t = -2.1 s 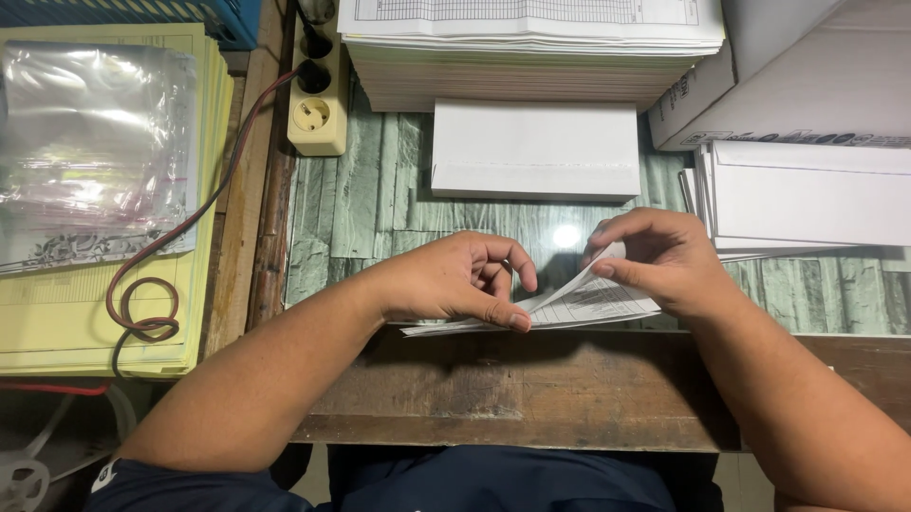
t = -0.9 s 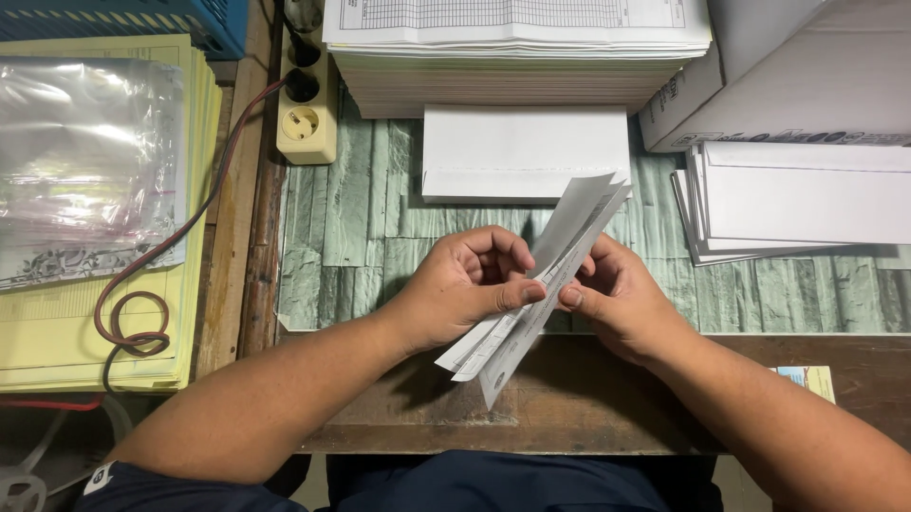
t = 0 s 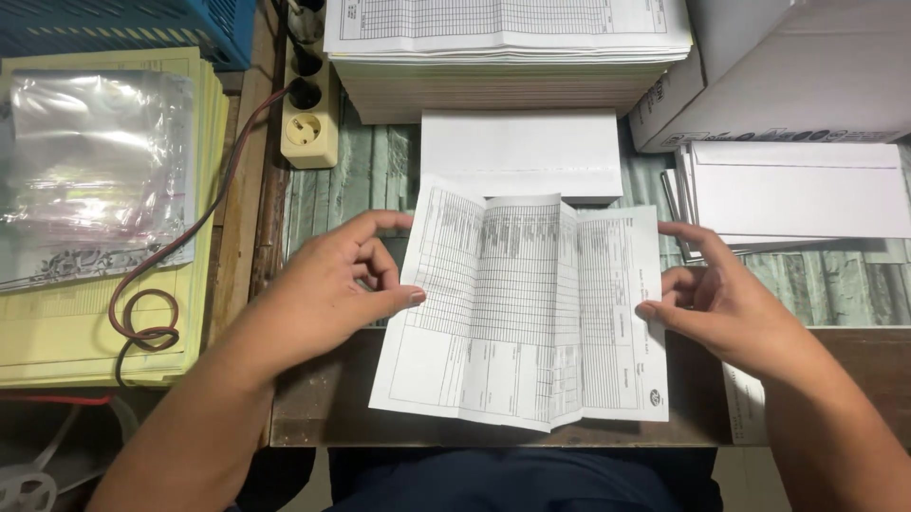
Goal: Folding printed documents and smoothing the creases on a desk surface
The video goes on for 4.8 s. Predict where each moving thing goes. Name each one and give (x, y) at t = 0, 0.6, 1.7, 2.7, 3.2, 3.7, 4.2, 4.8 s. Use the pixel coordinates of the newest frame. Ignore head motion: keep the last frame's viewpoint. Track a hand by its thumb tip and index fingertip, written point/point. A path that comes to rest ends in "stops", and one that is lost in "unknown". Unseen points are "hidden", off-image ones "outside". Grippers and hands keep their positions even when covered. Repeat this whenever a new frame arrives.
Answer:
white printed form sheet: (521, 310) (543, 321) (583, 329) (536, 329) (535, 336) (525, 332) (533, 331) (523, 324)
left hand: (420, 300)/(421, 228) (499, 354)/(511, 296) (496, 343)/(496, 297) (457, 335)/(428, 265) (443, 342)/(426, 280) (392, 336)/(367, 277) (436, 361)/(483, 311) (509, 373)/(497, 309)
right hand: (647, 314)/(652, 227) (617, 352)/(606, 292) (605, 346)/(649, 269) (625, 347)/(665, 272) (629, 350)/(660, 280) (661, 349)/(662, 305) (639, 351)/(625, 317) (530, 367)/(521, 320)

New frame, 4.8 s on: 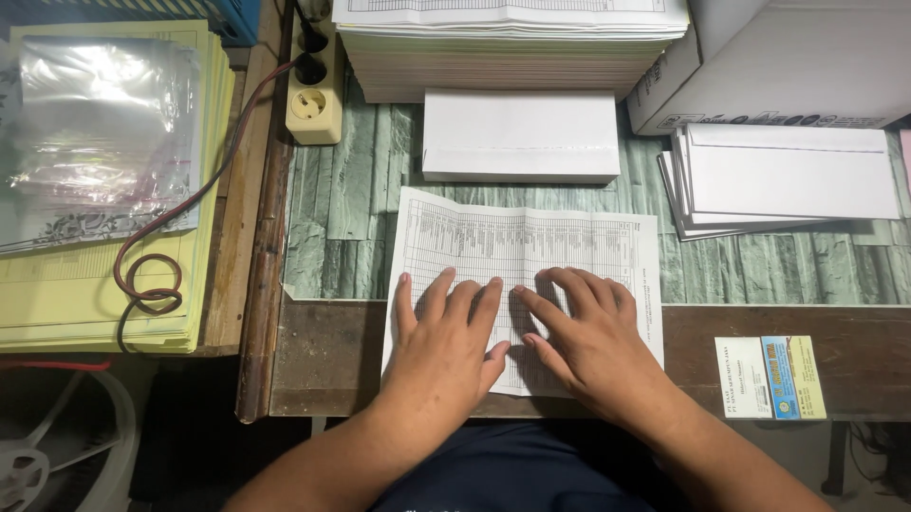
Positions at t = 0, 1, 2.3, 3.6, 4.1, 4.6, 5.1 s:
left hand: (506, 344)/(496, 281) (495, 350)/(518, 280) (497, 372)/(536, 321) (511, 363)/(520, 267) (517, 334)/(474, 234) (488, 295)/(424, 218) (518, 393)/(517, 312)
right hand: (528, 337)/(519, 293) (534, 338)/(518, 295) (544, 360)/(521, 290) (540, 339)/(527, 262) (548, 300)/(593, 232) (571, 286)/(615, 230) (517, 381)/(522, 307)

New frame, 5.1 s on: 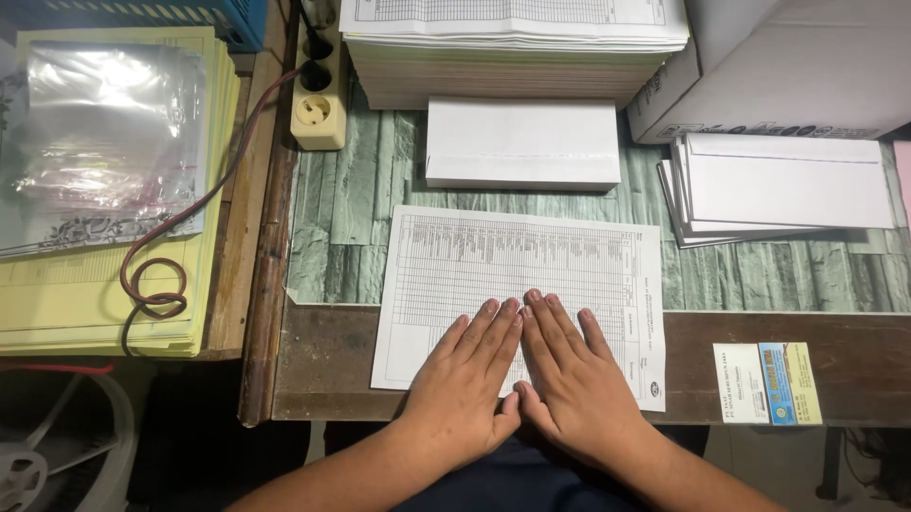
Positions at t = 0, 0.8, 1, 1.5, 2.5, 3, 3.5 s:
left hand: (519, 397)/(520, 317) (492, 374)/(469, 298) (518, 385)/(524, 308) (436, 376)/(429, 290) (488, 328)/(460, 230) (494, 353)/(487, 275) (477, 395)/(448, 294)
right hand: (518, 385)/(524, 312) (553, 380)/(575, 304) (516, 377)/(525, 306) (588, 371)/(613, 291) (557, 314)/(586, 232) (555, 348)/(581, 272) (559, 401)/(587, 306)

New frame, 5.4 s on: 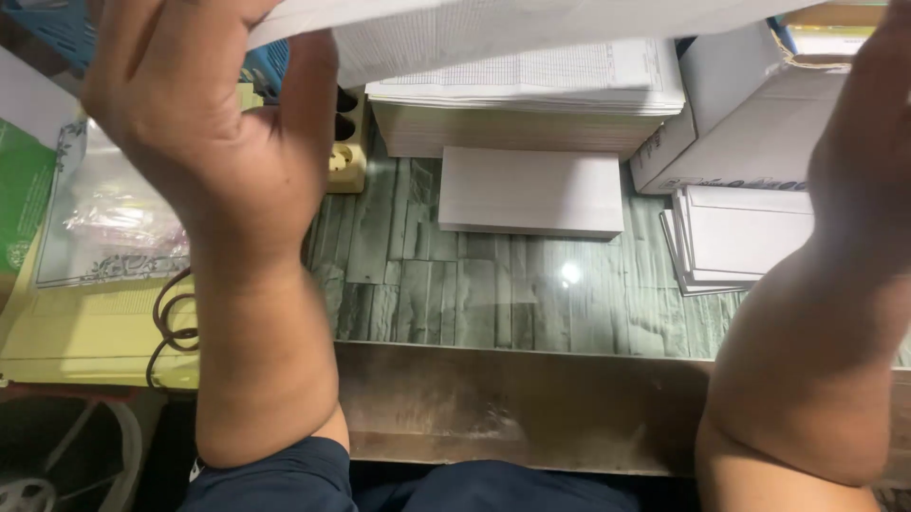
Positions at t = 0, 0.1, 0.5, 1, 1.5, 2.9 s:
white printed form sheet: (527, 20) outside (521, 30) (520, 30) (519, 18) (528, 22)
left hand: (337, 7)/outside (318, 11)/(309, 8) (371, 96)/(392, 68) (406, 129)/(413, 61) (442, 110)/(421, 50) (507, 133)/(497, 72)
right hand: (838, 50)/(833, 3) (807, 41)/(756, 17) (693, 102)/(644, 75) (665, 103)/(622, 57) (618, 132)/(578, 103) (747, 272)/(746, 214)

